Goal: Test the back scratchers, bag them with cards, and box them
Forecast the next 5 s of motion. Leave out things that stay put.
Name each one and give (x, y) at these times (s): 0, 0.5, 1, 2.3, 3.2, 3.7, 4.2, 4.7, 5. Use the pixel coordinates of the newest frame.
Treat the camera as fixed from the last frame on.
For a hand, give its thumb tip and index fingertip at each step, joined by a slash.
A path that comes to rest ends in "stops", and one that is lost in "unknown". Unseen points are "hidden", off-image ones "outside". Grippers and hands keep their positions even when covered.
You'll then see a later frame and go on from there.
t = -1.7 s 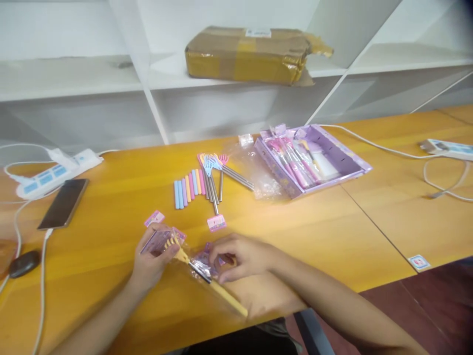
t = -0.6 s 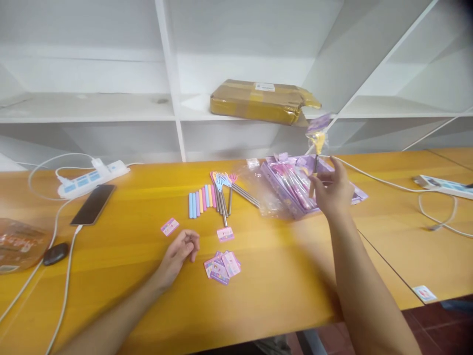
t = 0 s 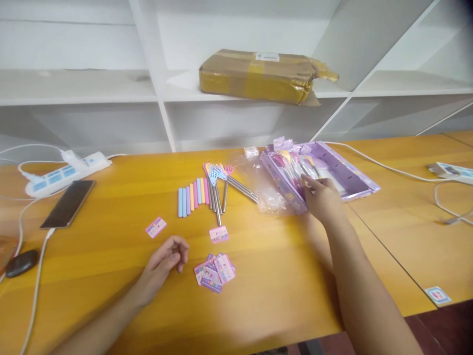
blue handle grip: (180, 202) (180, 202) (180, 202) (180, 202) (179, 200) (174, 199) (176, 197) (196, 226) (201, 231)
blue-claw telescopic back scratcher: (217, 200) (217, 200) (217, 200) (221, 197) (221, 199) (222, 195) (234, 185) (247, 200) (248, 214)
left hand: (177, 251)/(187, 251) (178, 251)/(185, 254) (168, 237)/(171, 239) (177, 205)/(171, 208) (179, 211)/(176, 204) (169, 205)/(173, 201) (173, 202)/(176, 201) (192, 231)/(192, 235) (191, 234)/(192, 240)
right hand: (306, 185)/(302, 174) (310, 181)/(313, 167) (249, 210)/(237, 203) (220, 213)/(231, 216) (222, 215)/(230, 214) (226, 212)/(231, 212) (233, 200)/(240, 210) (226, 211)/(226, 215) (230, 208)/(226, 219)

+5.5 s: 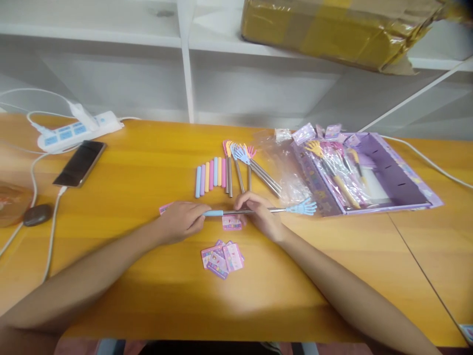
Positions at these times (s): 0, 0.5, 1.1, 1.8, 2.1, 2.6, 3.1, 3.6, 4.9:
blue handle grip: (212, 213) (205, 206) (199, 209) (193, 215) (195, 215) (189, 212) (166, 216) (132, 170) (112, 143)
blue-claw telescopic back scratcher: (268, 210) (262, 198) (257, 202) (227, 206) (228, 206) (231, 199) (212, 215) (237, 163) (238, 145)
left hand: (202, 216)/(208, 216) (195, 210)/(203, 212) (189, 207)/(193, 207) (185, 209)/(184, 213) (185, 208)/(184, 212) (181, 203)/(187, 202) (190, 202)/(184, 224) (157, 161)/(142, 179) (105, 126)/(119, 142)
right hand: (245, 201)/(238, 210) (263, 194)/(246, 191) (277, 176)/(262, 194) (227, 182)/(229, 206) (227, 184)/(229, 206) (236, 175)/(236, 195) (228, 196)/(211, 211) (323, 139)/(311, 155) (358, 133)/(340, 139)

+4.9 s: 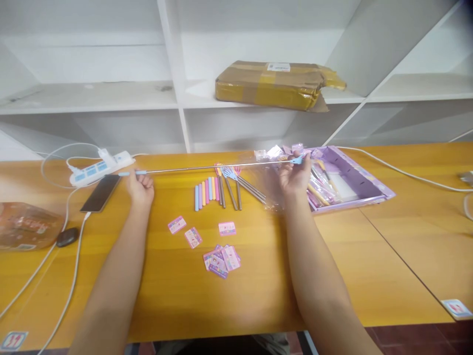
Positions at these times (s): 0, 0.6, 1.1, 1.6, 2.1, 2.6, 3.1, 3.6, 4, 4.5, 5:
blue handle grip: (132, 174) (174, 179) (167, 179) (177, 183) (173, 175) (171, 174) (127, 173) (129, 172) (130, 172) (174, 189) (179, 187)
blue-claw telescopic back scratcher: (225, 166) (216, 170) (213, 171) (212, 178) (211, 174) (218, 171) (220, 163) (221, 164) (215, 166) (212, 183) (210, 185)
left hand: (129, 163)/(137, 172) (168, 169)/(175, 177) (162, 170)/(172, 178) (177, 173)/(187, 182) (172, 167)/(181, 175) (165, 164)/(175, 174) (119, 167)/(125, 171) unknown
right hand: (309, 150)/(299, 154) (245, 153)/(239, 157) (239, 156)/(232, 161) (219, 165)/(210, 167) (215, 165)/(201, 170) (240, 158)/(229, 166) (305, 143)/(297, 151) (304, 147)/(296, 154) (287, 152)/(278, 158) (237, 173)/(225, 181) (227, 176)/(214, 185)

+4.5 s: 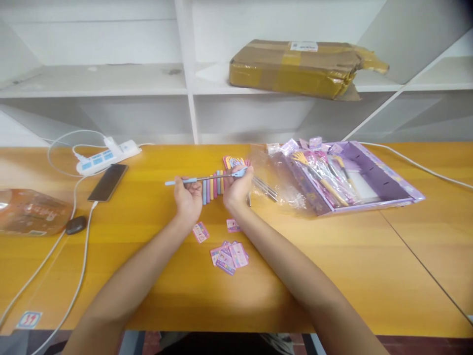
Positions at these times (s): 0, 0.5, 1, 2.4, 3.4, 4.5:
blue handle grip: (181, 181) (187, 181) (188, 182) (139, 161) hidden (170, 183)
blue-claw telescopic back scratcher: (221, 177) (219, 179) (219, 180) (244, 161) (252, 161) (228, 174)
left hand: (174, 173)/(183, 180) (187, 167)/(195, 182) (184, 169)/(194, 181) (124, 151)/(131, 156) unknown
right hand: (248, 167)/(235, 176) (237, 170)/(222, 179) (239, 169)/(221, 178) (333, 155)/(332, 157) (360, 152)/(346, 158) (265, 161)/(253, 166)

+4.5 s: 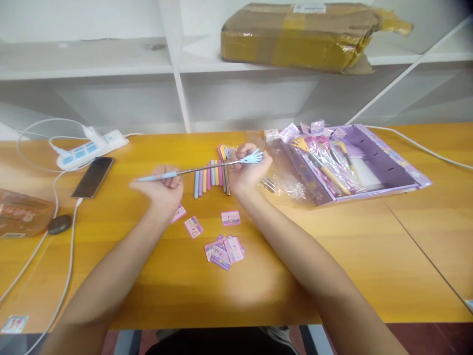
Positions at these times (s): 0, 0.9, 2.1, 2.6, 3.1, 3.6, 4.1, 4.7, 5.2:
blue handle grip: (157, 177) (190, 179) (210, 186) (208, 186) (209, 187) (217, 189) (208, 175) (257, 196) (250, 203)
blue-claw telescopic back scratcher: (220, 165) (224, 167) (216, 159) (214, 159) (216, 159) (230, 165) (214, 155) (265, 170) (248, 181)
clear plastic sleeve bag: hidden hidden hidden hidden (270, 159) (224, 116) (187, 157) (180, 163) (177, 164)
left hand: (130, 177)/(153, 180) (176, 173)/(186, 180) (215, 192)/(210, 192) (215, 182)/(212, 191) (216, 183)/(213, 192) (214, 186)/(222, 183) (219, 186)/(218, 189) (215, 185)/(212, 190) (221, 198)/(218, 197)
right hand: (262, 149)/(248, 155) (244, 148)/(231, 161) (231, 169)/(233, 174) unknown

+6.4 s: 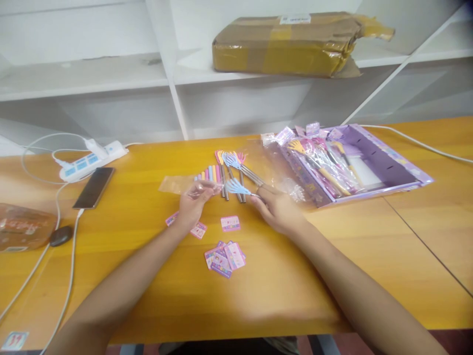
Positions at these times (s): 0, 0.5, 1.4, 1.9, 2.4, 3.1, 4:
blue handle grip: hidden hidden hidden (247, 207) (233, 204) (222, 203) (212, 196)
blue-claw telescopic back scratcher: (248, 192) (246, 195) (240, 202) (223, 196) (206, 190) (190, 180) (190, 168)
clear plastic sleeve bag: (188, 185) (192, 183) (198, 184) (206, 184) (177, 174) (187, 179) (195, 177)
left hand: (214, 189)/(210, 191) (210, 188)/(210, 189) (222, 197)/(219, 192) (217, 194)/(217, 190) (228, 204)/(225, 199) (230, 207)/(229, 204) (222, 196)/(220, 196)
right hand: (252, 197)/(258, 206) (249, 199)/(259, 208) (242, 206)/(249, 213) (242, 211)/(239, 203) (237, 210)/(239, 218) (235, 214)/(237, 209) (242, 219)/(236, 220)

